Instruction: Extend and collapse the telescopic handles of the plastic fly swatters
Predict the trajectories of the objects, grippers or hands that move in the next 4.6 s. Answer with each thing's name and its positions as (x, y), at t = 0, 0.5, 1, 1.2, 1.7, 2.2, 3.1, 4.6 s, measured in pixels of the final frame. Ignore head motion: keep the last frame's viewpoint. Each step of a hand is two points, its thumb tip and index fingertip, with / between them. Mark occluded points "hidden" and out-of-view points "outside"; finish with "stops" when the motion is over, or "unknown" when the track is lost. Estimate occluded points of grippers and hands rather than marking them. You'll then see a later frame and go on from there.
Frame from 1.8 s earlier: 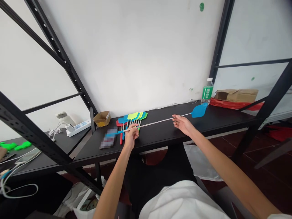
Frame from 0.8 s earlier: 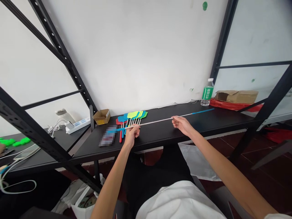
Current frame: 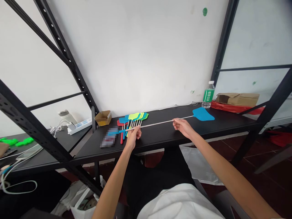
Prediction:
blue telescopic fly swatter: (160, 123) (160, 123) (160, 123) (158, 123) (155, 122) (162, 121) (159, 115) (161, 127)
left hand: (140, 125)/(139, 132) (141, 127)/(140, 131) (140, 126)/(139, 133) (138, 126)/(137, 131) (133, 125)/(133, 132) (132, 125)/(132, 132) (97, 119)/(93, 116) (100, 148)/(99, 143)
right hand: (174, 120)/(173, 121) (174, 119)/(173, 121) (175, 119)/(173, 121) (178, 117)/(176, 117) (190, 111)/(190, 114) unknown

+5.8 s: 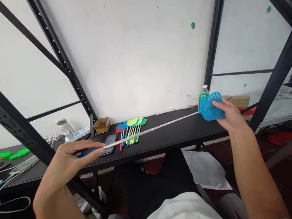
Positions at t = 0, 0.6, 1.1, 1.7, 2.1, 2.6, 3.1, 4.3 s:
blue telescopic fly swatter: (153, 129) (152, 129) (151, 128) (154, 127) (162, 137) (160, 136) stops
left hand: (104, 151)/(102, 149) (106, 149)/(104, 147) (107, 148)/(105, 146) (114, 146)/(113, 143) (111, 151)/(110, 149) stops
right hand: (211, 102)/(210, 100) (206, 102)/(205, 101) (204, 103)/(202, 101) (202, 103)/(200, 102) unknown

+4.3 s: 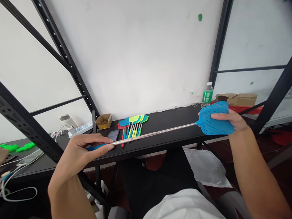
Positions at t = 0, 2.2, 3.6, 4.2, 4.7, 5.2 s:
blue telescopic fly swatter: (161, 132) (154, 131) (146, 120) (150, 127) (157, 142) (165, 154)
left hand: (112, 146)/(110, 145) (120, 144)/(118, 142) (98, 140)/(98, 138) (101, 141)/(101, 137) (97, 136)/(96, 135) (87, 130)/(88, 132)

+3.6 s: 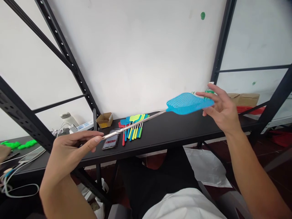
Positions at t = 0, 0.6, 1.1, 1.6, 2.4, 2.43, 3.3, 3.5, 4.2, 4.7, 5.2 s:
blue telescopic fly swatter: (148, 119) (152, 126) (159, 141) (167, 153) (164, 120) (164, 119) (160, 113) (156, 114) (165, 124) (159, 115) (162, 123)
left hand: (100, 138)/(100, 136) (103, 139)/(103, 135) (99, 134)/(98, 133) (89, 128)/(90, 130) (107, 143)/(104, 139) (108, 143)/(106, 139) (130, 133)/(127, 132) (129, 131)/(126, 130) (143, 133)/(139, 133) (136, 131)/(133, 130) (132, 136)/(131, 134)
right hand: (202, 107)/(207, 85) (196, 113)/(192, 105) (193, 120)/(186, 113) unknown

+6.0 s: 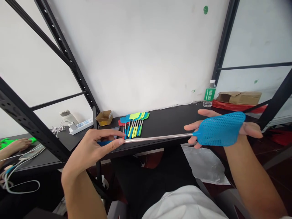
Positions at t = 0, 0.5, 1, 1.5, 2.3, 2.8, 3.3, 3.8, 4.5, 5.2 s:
blue telescopic fly swatter: (171, 136) (167, 133) (167, 130) (170, 132) (170, 132) (171, 132) stops
left hand: (124, 141)/(123, 138) (123, 145)/(124, 141) (122, 143)/(123, 139) (132, 141)/(132, 139) (137, 141)/(138, 137) (141, 140)/(141, 137) (144, 140)/(144, 138) (146, 139)/(146, 138) (148, 139)/(147, 137) (149, 138)/(149, 137)
right hand: (203, 127)/(186, 115) (207, 114)/(185, 110) (207, 114)/(182, 109) (205, 119)/(178, 115) (217, 123)/(186, 114) (213, 124)/(186, 116) (213, 124)/(184, 116) (210, 124)/(183, 116) (206, 125)/(179, 116) (205, 125)/(179, 117)

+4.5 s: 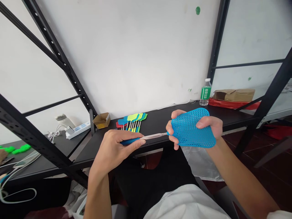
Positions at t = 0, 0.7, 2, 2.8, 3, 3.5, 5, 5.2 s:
blue telescopic fly swatter: (168, 133) (168, 133) (181, 120) (169, 122) (168, 122) (169, 123) (169, 116) (165, 120)
left hand: (144, 141)/(144, 139) (145, 140)/(145, 139) (144, 130)/(143, 125) (148, 133)/(147, 133) (151, 134)/(147, 139) (157, 137)/(147, 145) (157, 132)/(146, 143) (152, 131)/(141, 143)
right hand: (200, 125)/(174, 117) (199, 125)/(173, 118) (214, 99)/(184, 104) (183, 110)/(177, 108) (179, 112)/(177, 108) (178, 109)/(174, 108) (167, 117)/(171, 99) (175, 110)/(181, 93)

